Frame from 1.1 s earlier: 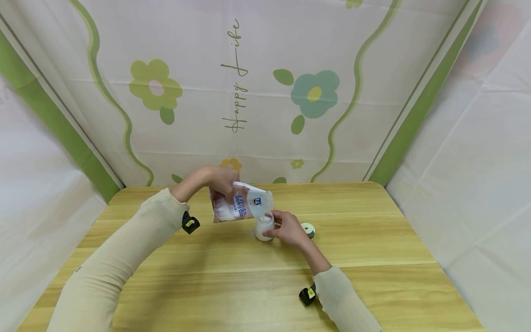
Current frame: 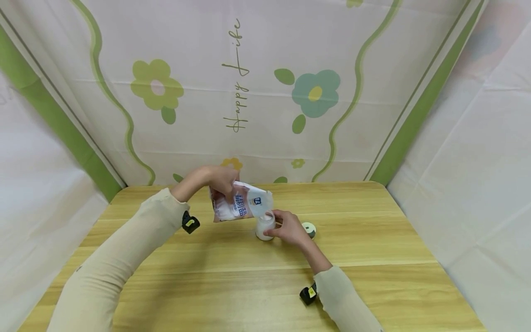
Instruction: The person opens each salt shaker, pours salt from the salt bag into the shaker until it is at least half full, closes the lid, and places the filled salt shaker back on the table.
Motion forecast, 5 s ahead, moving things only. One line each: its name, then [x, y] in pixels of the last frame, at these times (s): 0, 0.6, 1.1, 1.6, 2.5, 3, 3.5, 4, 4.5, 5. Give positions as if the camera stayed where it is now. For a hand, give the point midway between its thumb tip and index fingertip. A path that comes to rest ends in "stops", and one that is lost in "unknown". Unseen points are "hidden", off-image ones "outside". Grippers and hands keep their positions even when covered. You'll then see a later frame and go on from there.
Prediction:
white and pink salt bag: [240, 202] [240, 204] [239, 208] [237, 214] [237, 215] [232, 216] [227, 218] stops
left hand: [232, 202] [232, 205] [230, 211] [227, 219] [229, 219] [228, 217] [219, 207] [222, 217] [220, 225] [220, 226]

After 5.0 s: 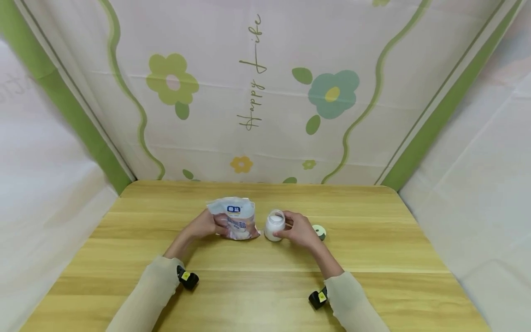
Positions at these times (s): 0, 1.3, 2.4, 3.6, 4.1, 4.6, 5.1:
left hand: [230, 224] [223, 226] [217, 222] [225, 229] [228, 228] [224, 228] [223, 225]

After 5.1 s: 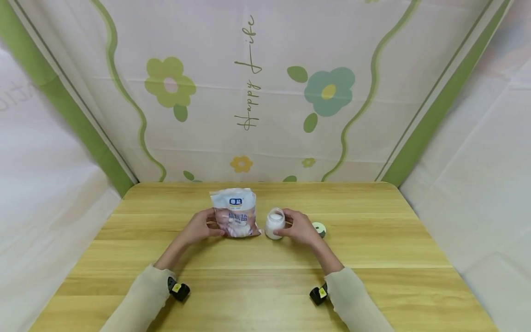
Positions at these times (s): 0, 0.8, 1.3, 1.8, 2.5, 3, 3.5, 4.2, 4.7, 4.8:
left hand: [223, 225] [207, 218] [207, 212] [249, 225] [271, 225] [271, 226] [274, 223] stops
right hand: [274, 224] [283, 217] [304, 218] [316, 224] [317, 228] [314, 229] [313, 231] [315, 233] [310, 231] [309, 230]

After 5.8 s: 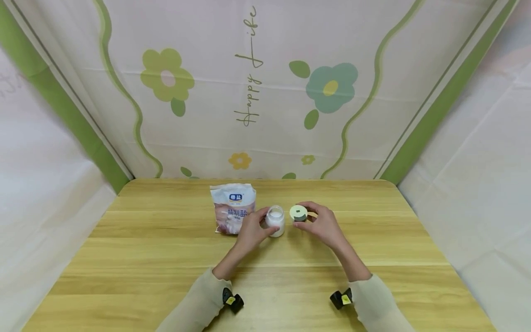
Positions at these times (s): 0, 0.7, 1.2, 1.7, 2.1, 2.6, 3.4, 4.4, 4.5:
pale green and gray shaker lid: [299, 215] [288, 206] [280, 206] [277, 209] stops
right hand: [295, 217] [284, 209] [277, 207] stops

